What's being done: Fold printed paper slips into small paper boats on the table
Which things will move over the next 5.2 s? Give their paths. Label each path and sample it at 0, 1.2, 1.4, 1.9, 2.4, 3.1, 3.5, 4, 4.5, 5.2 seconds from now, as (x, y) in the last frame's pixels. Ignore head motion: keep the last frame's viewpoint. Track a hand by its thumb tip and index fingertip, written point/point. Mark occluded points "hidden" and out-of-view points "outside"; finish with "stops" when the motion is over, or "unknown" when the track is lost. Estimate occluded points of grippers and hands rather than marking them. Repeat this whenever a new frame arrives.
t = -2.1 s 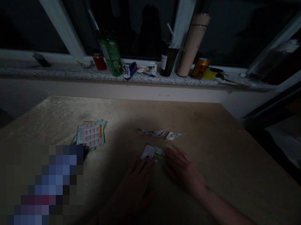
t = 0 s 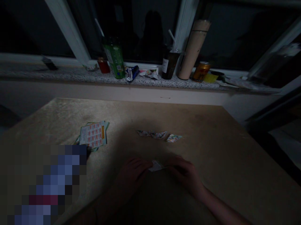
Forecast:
left hand: (147, 169)/(153, 165) (147, 169)/(154, 157) (148, 171)/(156, 158) (152, 178)/(156, 161) (154, 187)/(162, 164) (155, 189)/(160, 161) (155, 190)/(158, 162) (151, 179)/(151, 154) (149, 177)/(151, 155) (148, 175)/(152, 155)
right hand: (169, 168)/(166, 168) (168, 161)/(173, 168) (168, 162)/(172, 168) (167, 162)/(170, 166) (167, 162)/(170, 166) (165, 171)/(160, 162) (163, 181)/(154, 163) (159, 187)/(152, 163) (154, 173)/(148, 156) (152, 172)/(149, 153)

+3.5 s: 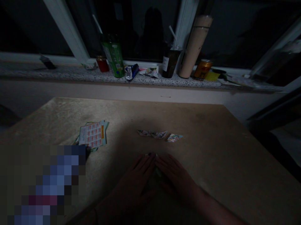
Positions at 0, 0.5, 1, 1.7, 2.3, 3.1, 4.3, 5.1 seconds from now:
printed green and white paper slip: (155, 162) (153, 166) (150, 167) (151, 166) (152, 167) (151, 163) stops
left hand: (155, 190)/(158, 162) (151, 180)/(152, 154) (149, 178)/(151, 155) (148, 175)/(153, 155) (148, 183)/(154, 158) (147, 198)/(153, 167) (149, 201)/(154, 170) (151, 206)/(154, 169)
right hand: (163, 181)/(154, 163) (160, 188)/(152, 164) (155, 174)/(148, 157) (152, 172)/(149, 153) (151, 172)/(150, 154) (152, 171)/(149, 154) (151, 173)/(152, 156) (154, 177)/(153, 159)

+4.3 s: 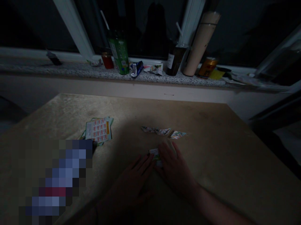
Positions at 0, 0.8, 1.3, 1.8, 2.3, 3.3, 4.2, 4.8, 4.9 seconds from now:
right hand: (155, 167)/(155, 151) (158, 172)/(157, 155) (160, 176)/(159, 158) (163, 181)/(161, 166) (163, 174)/(158, 156) (168, 180)/(158, 163) (161, 174)/(158, 169) (156, 176)/(153, 166) (157, 175)/(154, 166)

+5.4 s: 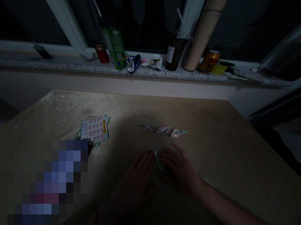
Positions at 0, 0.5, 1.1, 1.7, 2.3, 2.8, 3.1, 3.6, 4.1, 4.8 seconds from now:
printed green and white paper slip: (158, 161) (160, 163) (162, 159) (159, 155) (160, 158) (158, 158) (159, 158) (160, 157) stops
left hand: (156, 188)/(157, 159) (161, 191)/(158, 163) (162, 193)/(165, 168) (163, 194)/(165, 166) (156, 184)/(160, 158) (155, 190)/(159, 160) (156, 192)/(160, 161) (156, 196)/(162, 164) (160, 200)/(163, 164) (159, 198)/(164, 163)
right hand: (161, 173)/(158, 160) (167, 161)/(163, 157) (167, 152)/(164, 146) (163, 159)/(156, 152) (165, 175)/(158, 157) (167, 174)/(162, 167) (168, 174)/(163, 163) (171, 172)/(165, 163) (166, 156)/(171, 157) (162, 151)/(167, 152)

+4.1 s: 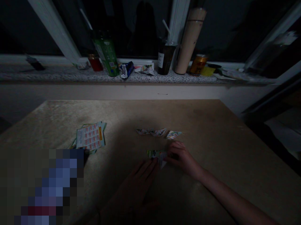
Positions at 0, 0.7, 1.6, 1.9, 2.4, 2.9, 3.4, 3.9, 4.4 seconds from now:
right hand: (163, 158)/(169, 159) (160, 154)/(165, 155) (160, 153)/(163, 153) (160, 153)/(163, 153) (160, 153)/(163, 153) (163, 161)/(160, 156) (168, 176)/(159, 165) (170, 174)/(163, 164) (172, 169)/(166, 162)

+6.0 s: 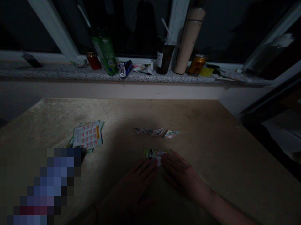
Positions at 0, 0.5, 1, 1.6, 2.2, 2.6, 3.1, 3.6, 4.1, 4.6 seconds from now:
left hand: (154, 199)/(160, 169) (155, 204)/(160, 170) (155, 202)/(160, 170) (156, 199)/(162, 167) (154, 192)/(158, 164) (152, 186)/(155, 162) (153, 189)/(157, 163) (150, 179)/(154, 161) (151, 169)/(155, 162) (149, 168)/(154, 162)
right hand: (166, 175)/(159, 163) (164, 178)/(158, 166) (164, 176)/(157, 166) (167, 172)/(161, 159) (168, 173)/(160, 163) (165, 187)/(156, 179) (167, 173)/(158, 157) (167, 175)/(159, 168) (165, 174)/(157, 167) (159, 166)/(157, 165)

